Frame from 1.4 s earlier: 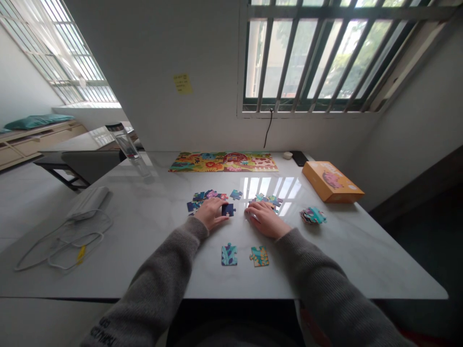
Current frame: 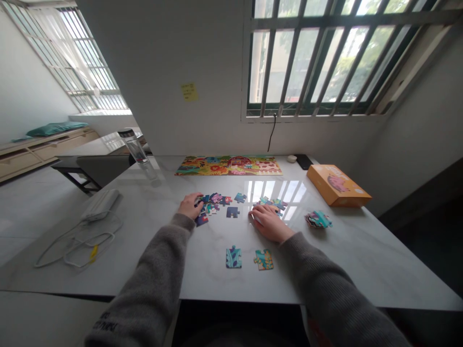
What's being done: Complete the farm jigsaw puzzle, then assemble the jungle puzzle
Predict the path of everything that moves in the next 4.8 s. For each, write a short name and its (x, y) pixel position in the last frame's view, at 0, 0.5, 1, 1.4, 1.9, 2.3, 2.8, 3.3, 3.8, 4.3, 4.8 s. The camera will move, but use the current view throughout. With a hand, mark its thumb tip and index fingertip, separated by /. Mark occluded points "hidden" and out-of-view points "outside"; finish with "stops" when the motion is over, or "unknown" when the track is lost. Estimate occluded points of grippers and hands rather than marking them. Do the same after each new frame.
navy and teal puzzle piece: (203, 200) (212, 199) (239, 215) (243, 223) (245, 223) (242, 221) (253, 213) stops
left hand: (201, 202)/(203, 196) (213, 204)/(211, 197) (241, 222)/(239, 213) (241, 229)/(247, 214) (241, 230)/(242, 216) (239, 228)/(239, 215) (232, 222)/(236, 213) (230, 220)/(236, 214) (231, 249)/(234, 232) (230, 265)/(234, 246) (230, 257)/(233, 241)
right hand: (255, 219)/(248, 217) (253, 219)/(248, 217) (246, 213)/(248, 219) (248, 216)/(251, 222) (250, 214)/(253, 220) (245, 228)/(242, 219) (257, 217)/(254, 213) (253, 214)/(252, 212) (263, 250)/(257, 245) (268, 264)/(262, 255) (275, 229)/(270, 220)

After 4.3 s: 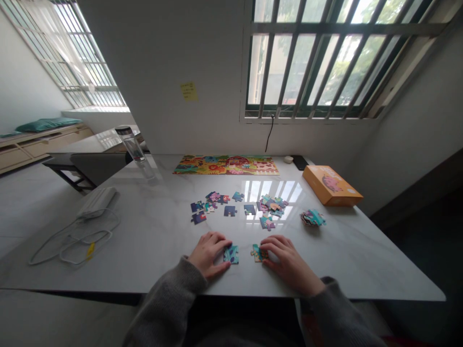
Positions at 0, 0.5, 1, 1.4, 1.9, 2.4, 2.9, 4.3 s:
blue and orange puzzle piece: (274, 206) (274, 206) (274, 206) (274, 206) (274, 206) (276, 206) (251, 207) (244, 226)
left hand: (228, 262)/(232, 244) (228, 254)/(231, 239) (229, 264)/(232, 243) (229, 263)/(231, 244) (229, 259)/(231, 240) (228, 253)/(231, 239) (229, 230)/(232, 224) (204, 204)/(207, 203)
right hand: (264, 261)/(259, 252) (272, 227)/(267, 218) (267, 227)/(266, 218) (265, 231)/(269, 222) (269, 232)/(271, 224) (274, 210)/(275, 204) (257, 215)/(257, 205) (249, 233)/(243, 229)

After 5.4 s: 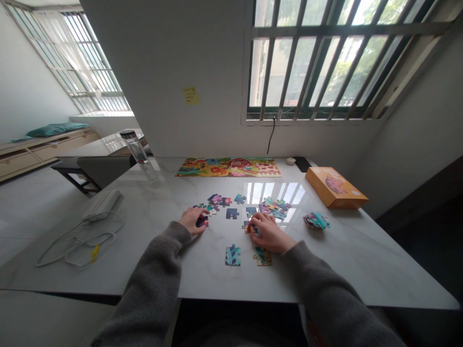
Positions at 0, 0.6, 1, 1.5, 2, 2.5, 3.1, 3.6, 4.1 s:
navy puzzle piece with red tip: (203, 221) (206, 223) (207, 222) (216, 218) (240, 218) (237, 215) (237, 226) (234, 230) (233, 224)
left hand: (203, 226)/(208, 214) (206, 229)/(212, 218) (209, 227)/(214, 219) (220, 222)/(219, 217) (237, 225)/(239, 218) (235, 222)/(237, 213) (223, 218)/(232, 211) (225, 222)/(234, 216) (224, 219)/(232, 216)
right hand: (253, 234)/(249, 230) (252, 234)/(248, 231) (252, 234)/(247, 230) (248, 224)/(246, 221) (241, 218)/(247, 224) (241, 221)/(244, 220) (240, 233)/(238, 225) (241, 236)/(238, 231) (239, 230)/(234, 224)

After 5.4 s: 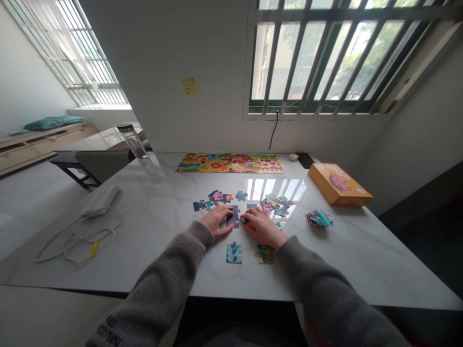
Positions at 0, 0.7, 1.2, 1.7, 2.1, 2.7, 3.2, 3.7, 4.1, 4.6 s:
navy puzzle piece with green leaves: (199, 205) (199, 205) (199, 205) (199, 205) (198, 205) (226, 203) (242, 214) (238, 212) (237, 214) (221, 211)
left hand: (231, 227)/(234, 216) (234, 225)/(236, 217) (231, 222)/(235, 215) (194, 213)/(192, 202) (196, 211)/(192, 204) (224, 204)/(219, 200) (231, 210)/(232, 207) (237, 222)/(236, 207) (237, 224)/(235, 209) (220, 218)/(218, 206)
right hand: (246, 225)/(240, 220) (241, 226)/(240, 221) (242, 227)/(239, 221) (244, 227)/(239, 220) (244, 227)/(239, 220) (247, 215)/(241, 210) (247, 211)/(251, 219) (252, 209)/(249, 214) (257, 216)/(252, 210) (250, 230)/(242, 218)

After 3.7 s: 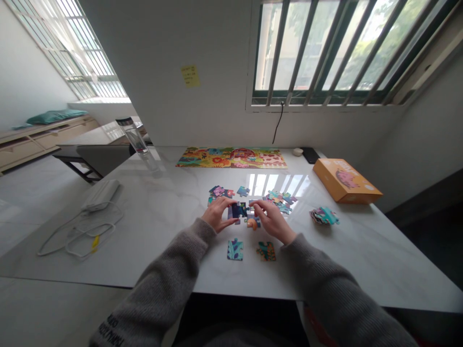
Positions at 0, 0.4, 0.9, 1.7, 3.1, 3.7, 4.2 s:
blue and orange puzzle piece: (252, 223) (252, 223) (252, 222) (263, 213) hidden hidden hidden
navy puzzle piece with green leaves: (239, 209) (238, 211) (223, 207) (214, 216) (214, 216) hidden hidden
navy puzzle piece with red animal: hidden hidden hidden hidden (228, 190) (236, 218) (226, 206)
left hand: (238, 219)/(237, 203) (238, 220)/(237, 205) (221, 215)/(220, 202) (215, 217)/(218, 212) (211, 212)/(215, 203) (228, 212)/(230, 211) (226, 205)/(223, 206)
right hand: (254, 205)/(251, 211) (259, 213)/(254, 206) (251, 227)/(244, 215) (268, 219)/(258, 215) (230, 192)/(233, 187) (240, 212)/(237, 210) (242, 215)/(238, 208)

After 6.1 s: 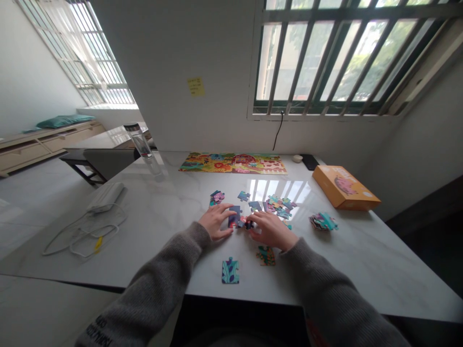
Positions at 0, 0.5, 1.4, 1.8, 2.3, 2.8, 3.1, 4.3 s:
navy puzzle piece with red animal: (245, 223) (247, 223) (235, 225) stops
left hand: (231, 229)/(236, 214) (234, 219)/(238, 208) (233, 226)/(235, 220) (234, 232)/(235, 221) (222, 211)/(224, 207) (218, 207)/(220, 206) (223, 211)/(225, 211) (215, 201)/(215, 193)
right hand: (251, 230)/(246, 222) (251, 230)/(246, 223) (242, 233)/(234, 228) (241, 232)/(235, 227) (267, 209)/(263, 209) (289, 195)/(281, 188) (277, 204)/(273, 197) (270, 209)/(271, 205)

